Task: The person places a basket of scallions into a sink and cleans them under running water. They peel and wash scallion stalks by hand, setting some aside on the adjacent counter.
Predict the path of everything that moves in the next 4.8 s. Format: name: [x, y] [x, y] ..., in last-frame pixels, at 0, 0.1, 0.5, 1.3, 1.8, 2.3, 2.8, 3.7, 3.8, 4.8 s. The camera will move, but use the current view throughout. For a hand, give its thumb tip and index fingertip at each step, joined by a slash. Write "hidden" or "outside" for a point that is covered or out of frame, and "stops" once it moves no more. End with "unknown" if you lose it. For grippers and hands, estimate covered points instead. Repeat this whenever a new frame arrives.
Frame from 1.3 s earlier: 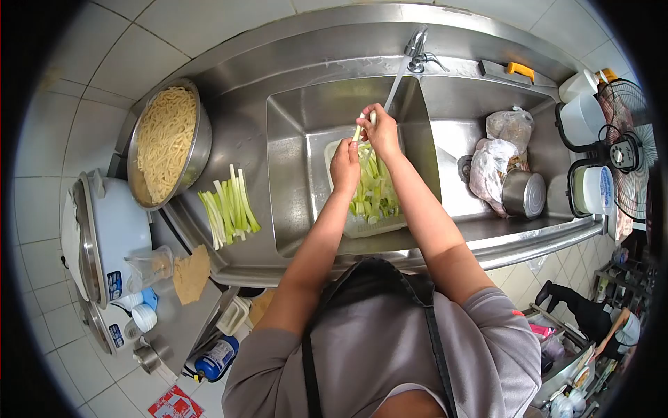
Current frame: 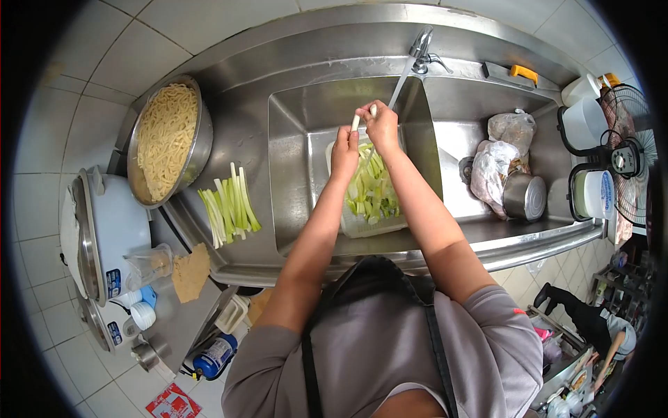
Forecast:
white and green scallion stalk: [354, 130] [354, 130] [353, 133] [344, 145] [317, 121] [341, 131] [349, 121] [342, 135] [343, 134] [375, 111]
white and green scallion stalk: [374, 115] [373, 115] [381, 121] [396, 136] [408, 195] [362, 146] [366, 134] [385, 154] [385, 158] [401, 139]
left hand: [355, 132]/[354, 132] [355, 132]/[355, 132] [349, 130]/[357, 132] [336, 120]/[346, 118] [297, 101]/[308, 96] [325, 117]/[338, 116] [357, 122]/[353, 114] [339, 123]/[344, 120] [339, 122]/[345, 119] [376, 103]/[383, 109]
right hand: [359, 112]/[366, 111] [358, 110]/[365, 113] [355, 114]/[361, 114] [350, 133]/[348, 128] [381, 216]/[381, 212] [348, 142]/[350, 143] [360, 128]/[364, 128] [377, 144]/[381, 142] [377, 148]/[380, 146] [385, 102]/[382, 107]

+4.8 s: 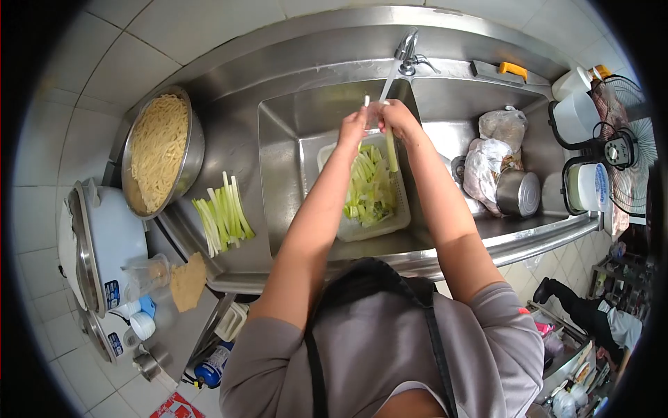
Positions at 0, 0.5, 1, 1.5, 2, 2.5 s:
white and green scallion stalk: [363, 115] [379, 111] [376, 109] [381, 108] [378, 108] [378, 114]
white and green scallion stalk: [390, 142] [405, 124] [394, 107] [397, 108] [386, 111] [388, 115]
left hand: [364, 107]/[371, 113] [373, 106]/[383, 118] [360, 158]/[358, 158] [373, 126]/[379, 126] [373, 126]/[379, 128] [370, 133]/[374, 132]
right hand: [373, 106]/[370, 110] [384, 95]/[382, 95] [382, 83]/[377, 83] [390, 82]/[384, 77] [379, 82]/[374, 78] [384, 88]/[379, 83]

